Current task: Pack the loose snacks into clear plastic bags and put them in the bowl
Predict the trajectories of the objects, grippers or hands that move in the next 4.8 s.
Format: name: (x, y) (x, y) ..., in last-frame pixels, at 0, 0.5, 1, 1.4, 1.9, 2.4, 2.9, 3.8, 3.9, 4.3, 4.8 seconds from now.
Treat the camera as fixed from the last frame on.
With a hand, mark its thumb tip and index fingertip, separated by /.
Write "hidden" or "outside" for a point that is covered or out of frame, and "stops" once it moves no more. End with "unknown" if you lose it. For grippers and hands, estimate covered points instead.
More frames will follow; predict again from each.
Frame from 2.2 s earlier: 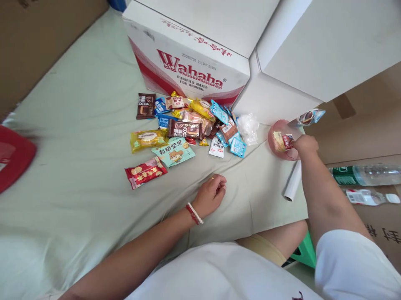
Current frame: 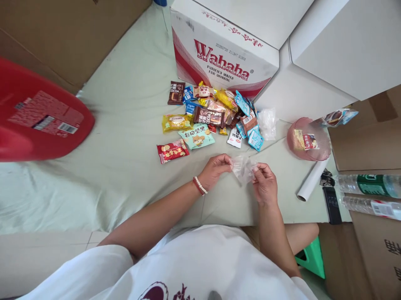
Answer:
clear plastic bag: (243, 168) (250, 157) (240, 171) (236, 163) (240, 169) (240, 166) (235, 193) (237, 181) (237, 179) (226, 177) (240, 166)
left hand: (235, 167)/(230, 166) (222, 151)/(214, 151) (221, 152)/(216, 153) (218, 152)/(212, 151) (231, 163)/(227, 167) (235, 162)/(232, 162) (224, 149)/(219, 149) (213, 159)/(204, 164) (208, 157)/(198, 162) (192, 155)/(188, 158) (212, 175)/(222, 164)
right hand: (254, 168)/(255, 167) (278, 183)/(282, 184) (267, 172)/(265, 171) (247, 165)/(245, 166) (233, 181)/(229, 178) (250, 161)/(250, 161) (257, 169)/(259, 171) (264, 174)/(264, 176) (267, 173)/(267, 174) (263, 164)/(262, 165) (270, 167)/(268, 166)

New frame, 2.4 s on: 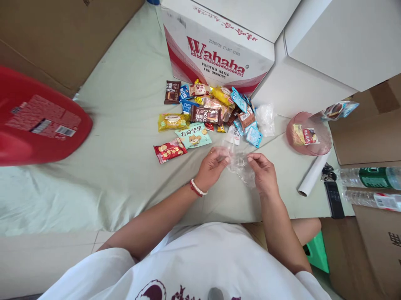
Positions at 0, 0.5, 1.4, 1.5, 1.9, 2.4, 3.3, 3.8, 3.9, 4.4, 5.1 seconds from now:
clear plastic bag: (238, 163) (233, 190) (235, 178) (235, 176) (224, 175) (238, 163) (236, 174) (238, 172) (238, 172) (237, 169) (235, 174)
left hand: (232, 159)/(229, 159) (221, 147)/(216, 147) (209, 157)/(202, 162) (204, 155)/(196, 161) (190, 154)/(186, 157) (210, 173)/(220, 162) (203, 199)/(216, 190) (211, 176)/(206, 159) (212, 178)/(204, 158) (209, 183)/(225, 172) (212, 206)/(216, 175)
right hand: (248, 158)/(248, 158) (255, 165)/(257, 168) (262, 170)/(263, 172) (266, 169)/(266, 171) (262, 160)/(261, 162) (269, 163)/(266, 162) (267, 158)/(264, 157) (270, 164)/(267, 163) (272, 167)/(270, 168) (239, 189)/(230, 187) (250, 119)/(252, 116)

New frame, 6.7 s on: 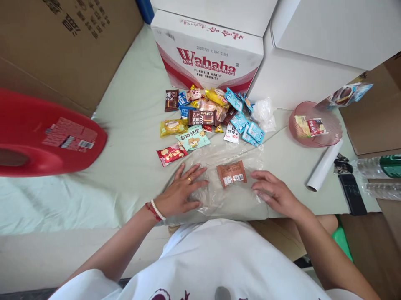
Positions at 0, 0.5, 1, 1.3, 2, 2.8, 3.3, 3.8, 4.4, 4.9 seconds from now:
clear plastic bag: (231, 183) (221, 176) (221, 176) (218, 169) (222, 165) (217, 172) (240, 173) (244, 174) (222, 167) (243, 170)
light brown snack packet: (232, 174) (232, 173) (233, 172) (231, 172) (232, 173) (225, 173) (231, 174) (236, 171) (222, 167) (243, 170)
left hand: (198, 202)/(208, 185) (203, 200)/(207, 187) (216, 215)/(213, 192) (189, 173)/(188, 176) (224, 176)/(237, 168) (189, 151)/(191, 151) (226, 170)/(229, 170) (237, 176)/(237, 173) (214, 171)/(209, 159) (237, 173)/(236, 166)
right hand: (258, 192)/(251, 191) (243, 162)/(246, 166) (244, 161)/(249, 166) (246, 162)/(250, 167) (233, 148)/(232, 146) (231, 181)/(218, 179) (233, 184)/(221, 183) (253, 171)/(253, 170) (228, 165)/(224, 163) (253, 168)/(250, 161)

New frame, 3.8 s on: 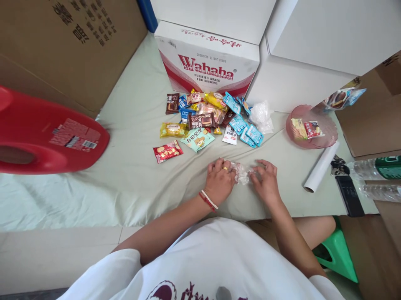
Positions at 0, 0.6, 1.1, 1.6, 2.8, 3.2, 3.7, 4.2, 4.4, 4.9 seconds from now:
clear plastic bag: (241, 173) (219, 167) (240, 168) (312, 136) hidden hidden (309, 138) stops
light brown snack packet: (234, 171) (220, 167) (240, 169) (312, 136) hidden hidden (309, 138) stops
clear plastic bag: hidden hidden hidden hidden hidden hidden (264, 115) (272, 117) (256, 158) (237, 171)
left hand: (234, 176)/(235, 173) (212, 170)/(207, 159) (234, 172)/(233, 165) (202, 184)/(203, 184) outside outside/(329, 281) (327, 264)/(319, 243) outside/(297, 294) (231, 161)/(228, 171) (234, 169)/(232, 174)
right hand: (250, 171)/(251, 170) (225, 165)/(222, 163) (250, 168)/(247, 161) (314, 136)/(312, 136) (287, 107)/(285, 106) (272, 111)/(270, 110) (265, 113)/(265, 113) (268, 115)/(273, 118) (258, 159)/(259, 160) (242, 177)/(238, 176)

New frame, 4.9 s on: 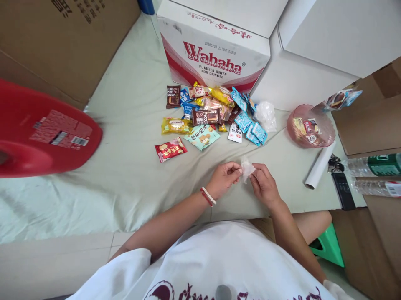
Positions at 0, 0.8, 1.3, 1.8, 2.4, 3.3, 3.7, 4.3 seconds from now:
clear plastic bag: (247, 170) (253, 165) (246, 165) (244, 166) (235, 163) (254, 172) (300, 186) (271, 186)
left hand: (247, 168)/(241, 173) (239, 164)/(233, 163) (237, 162)/(231, 163) (235, 156)/(233, 159) (230, 153)/(225, 157) (216, 143)/(210, 150) (245, 228)/(244, 229) (273, 168)/(265, 166)
right hand: (251, 176)/(247, 175) (269, 169)/(263, 167) (258, 165)/(254, 161) (259, 165)/(255, 164) (239, 167)/(234, 166) (292, 175)/(293, 175) (318, 143)/(312, 148) (287, 152)/(284, 151)

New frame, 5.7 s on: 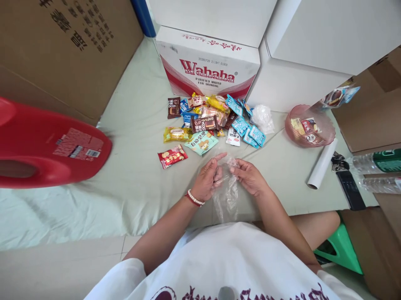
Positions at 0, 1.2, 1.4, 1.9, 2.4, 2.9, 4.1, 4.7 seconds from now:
clear plastic bag: (227, 187) (226, 177) (225, 176) (230, 174) (230, 173) (232, 171) (237, 182) (233, 187)
left hand: (218, 159)/(226, 154) (204, 153)/(210, 154) (201, 149)/(207, 152) (211, 163)/(207, 167) (203, 174)/(199, 163) (212, 183)/(214, 175) (210, 176)/(213, 173) (217, 185)/(216, 168)
right hand: (229, 170)/(227, 164) (250, 163)/(245, 159) (249, 182)/(240, 169) (254, 162)/(255, 162) (252, 169)/(258, 171) (253, 186)/(251, 174) (209, 217)/(198, 208) (230, 121)/(228, 116)

